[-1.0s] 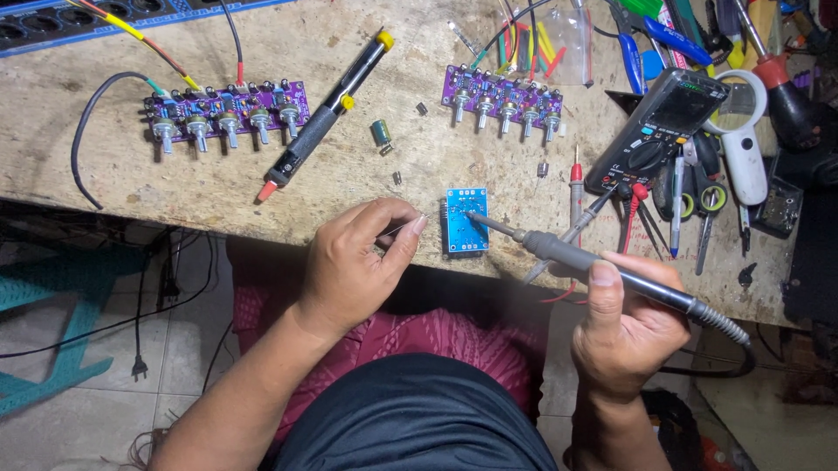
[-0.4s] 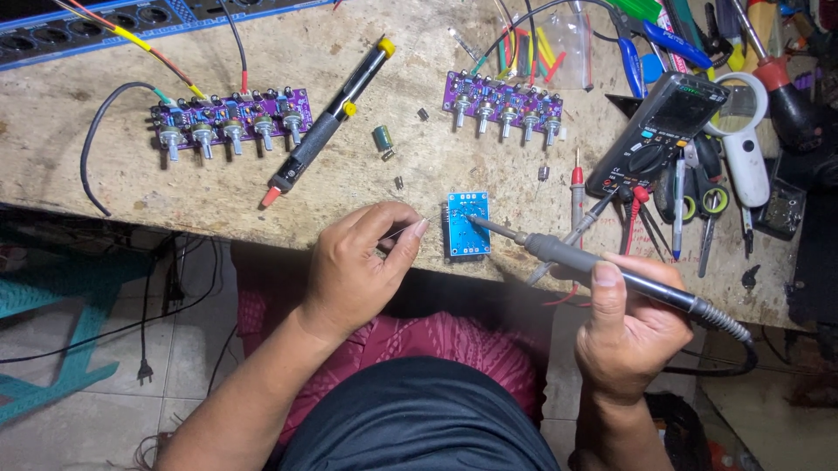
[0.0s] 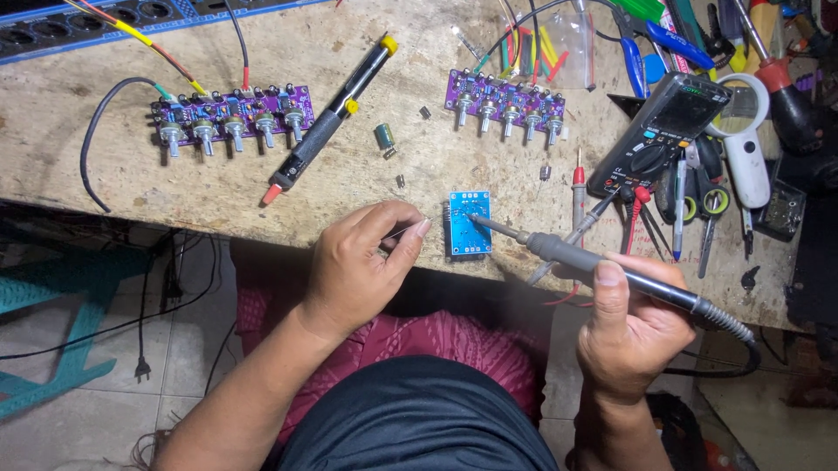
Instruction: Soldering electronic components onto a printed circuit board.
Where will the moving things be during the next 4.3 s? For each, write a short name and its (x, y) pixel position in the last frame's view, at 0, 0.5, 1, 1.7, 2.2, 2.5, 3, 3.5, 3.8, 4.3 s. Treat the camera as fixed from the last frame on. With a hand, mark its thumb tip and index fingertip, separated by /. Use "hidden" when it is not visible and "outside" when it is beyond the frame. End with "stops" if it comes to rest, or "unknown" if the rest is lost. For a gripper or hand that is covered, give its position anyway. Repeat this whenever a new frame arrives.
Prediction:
gray and black soldering iron: (597, 264) (596, 265) (596, 266) (585, 281) stops
right hand: (613, 267)/(614, 263) (611, 265)/(612, 263) (611, 267)/(615, 262) (599, 287)/(609, 279) (592, 291)/(606, 281) (594, 289)/(607, 281) (587, 287)/(602, 281) stops

